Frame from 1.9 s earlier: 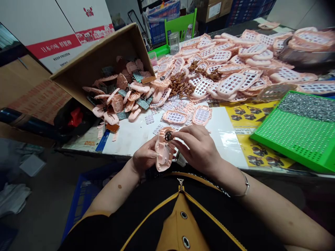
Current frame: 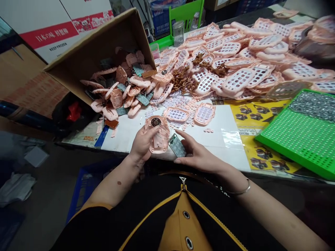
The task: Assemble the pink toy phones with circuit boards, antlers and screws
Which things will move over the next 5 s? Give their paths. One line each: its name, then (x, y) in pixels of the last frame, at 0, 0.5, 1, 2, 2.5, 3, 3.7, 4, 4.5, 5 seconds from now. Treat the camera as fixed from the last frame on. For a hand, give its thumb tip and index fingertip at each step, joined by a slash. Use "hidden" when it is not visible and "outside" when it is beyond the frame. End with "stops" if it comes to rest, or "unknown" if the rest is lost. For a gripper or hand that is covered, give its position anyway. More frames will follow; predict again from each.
pink toy phone back shell: (158, 135) (157, 141) (163, 147) (167, 151) (166, 146) (168, 147) (155, 133) (154, 137) (157, 144) (154, 144)
green and brown circuit board: (177, 146) (180, 145) (181, 148) (181, 148) (182, 149) (179, 145) (175, 140) (173, 139) (165, 134) (173, 128)
small round black speaker: (155, 122) (156, 129) (163, 134) (167, 136) (165, 133) (167, 135) (152, 121) (151, 127) (156, 133) (153, 133)
left hand: (163, 127)/(162, 122) (159, 132)/(162, 132) (167, 140)/(171, 137) (171, 142)/(175, 133) (171, 138)/(172, 133) (174, 141)/(173, 135) (157, 126)/(158, 121) (156, 130)/(155, 127) (160, 137)/(160, 131) (159, 136)/(159, 135)
right hand: (174, 159)/(172, 129) (187, 162)/(175, 145) (191, 147)/(182, 140) (171, 137)/(169, 136) (177, 135)/(171, 128) (173, 135)/(165, 132) (176, 145)/(172, 125) (181, 152)/(174, 137) (169, 130)/(167, 116) (173, 123)/(172, 111)

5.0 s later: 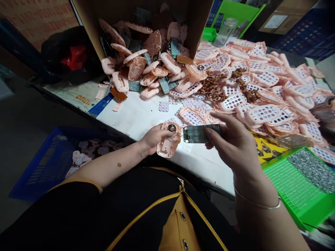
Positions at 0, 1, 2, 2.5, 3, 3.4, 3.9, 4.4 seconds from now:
pink toy phone back shell: (169, 140) (174, 149) (179, 155) (179, 157) (182, 160) (180, 157) stops
green and brown circuit board: (201, 134) (200, 132) (200, 134) (202, 137) (205, 137) (205, 136) (202, 139) (200, 141)
small round black speaker: (172, 128) (179, 136) (184, 141) (185, 144) (190, 148) (187, 144) (187, 142) (183, 142)
left hand: (178, 134)/(177, 132) (181, 138)/(188, 136) (188, 146)/(192, 142) (191, 146)/(190, 148) (194, 147)/(192, 153) (193, 147)/(186, 149) (191, 141)/(186, 144) (191, 150)/(189, 146)
right hand: (206, 129)/(208, 115) (207, 131)/(204, 134) (207, 134)/(205, 132) (209, 137)/(206, 133) (212, 135)/(210, 130) (212, 138)/(211, 130) (209, 143)/(206, 139) (207, 146)/(204, 141)

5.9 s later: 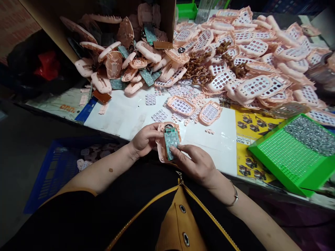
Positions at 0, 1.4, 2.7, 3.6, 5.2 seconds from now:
pink toy phone back shell: (169, 143) (168, 147) (169, 143) (169, 141) (261, 170)
green and brown circuit board: (172, 143) (171, 148) (171, 145) (172, 141) (259, 171)
small round black speaker: (169, 128) hidden hidden hidden (273, 162)
left hand: (167, 135)/(175, 127) (175, 142)/(177, 139) (178, 135)/(179, 129) (180, 143)/(179, 135) (281, 177)/(272, 166)
right hand: (176, 156)/(170, 146) (168, 156)/(172, 133) (166, 153)/(174, 128) (168, 153)/(173, 129) outside

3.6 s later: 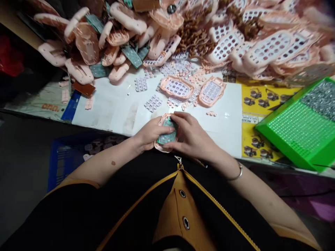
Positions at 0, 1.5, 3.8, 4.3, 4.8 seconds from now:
pink toy phone back shell: (165, 132) (268, 152) (265, 149) stops
green and brown circuit board: (167, 132) (266, 153) (265, 152) stops
small round black speaker: hidden (283, 143) (279, 142) stops
left hand: (176, 133)/(175, 124) (292, 159)/(281, 146) (289, 158)/(279, 147) (288, 158)/(276, 148) (291, 158)/(272, 147)
right hand: (164, 146)/(168, 118) outside outside unknown

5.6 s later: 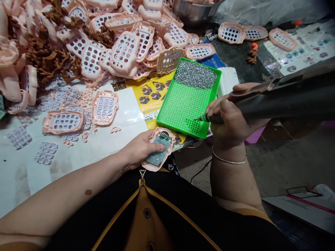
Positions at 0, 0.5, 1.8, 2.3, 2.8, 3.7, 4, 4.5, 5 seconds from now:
pink toy phone back shell: (159, 149) (137, 141) (137, 142) (126, 145) (64, 158) (15, 188) outside (3, 180) (33, 183)
green and brown circuit board: (158, 150) (137, 141) (138, 143) (125, 146) (63, 160) (14, 187) outside (3, 181) (34, 184)
small round black speaker: (164, 135) (137, 127) (137, 129) (124, 130) (51, 142) (16, 164) outside outside (28, 163)
brown plastic antlers: hidden hidden hidden hidden hidden hidden hidden (62, 93) (84, 114)
left hand: (171, 150)/(167, 139) (147, 138)/(143, 128) (146, 140)/(145, 129) (129, 142)/(134, 131) (58, 156)/(69, 136) outside/(41, 140) outside/(25, 143) outside/(29, 151) outside/(53, 156)

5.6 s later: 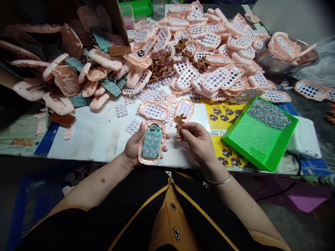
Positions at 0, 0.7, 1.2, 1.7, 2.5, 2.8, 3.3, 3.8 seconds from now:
pink toy phone back shell: (152, 142) (153, 148) (159, 153) (160, 154) (160, 158) (159, 159) (159, 162) (157, 157)
green and brown circuit board: (152, 143) (153, 150) (159, 154) (160, 155) (160, 159) (160, 159) (160, 163) (157, 157)
small round black speaker: (154, 128) (159, 134) (166, 140) (168, 141) (169, 146) (169, 146) (168, 149) (165, 144)
brown plastic antlers: (180, 124) (178, 139) (182, 134) (177, 130) (173, 136) (171, 136) (170, 137) (167, 135)
left hand: (145, 123)/(164, 129) (149, 129)/(168, 141) (151, 127)/(176, 146) (154, 127)/(178, 146) (157, 131)/(177, 151) (159, 133)/(176, 154) (163, 142)/(176, 154) (154, 132)/(172, 151)
right hand: (181, 131)/(183, 127) (174, 142)/(174, 138) (186, 125)/(182, 134) (180, 132)/(176, 134) (176, 139)/(178, 144) (172, 140)/(171, 141) (168, 140)/(172, 146) (171, 143)/(172, 140)

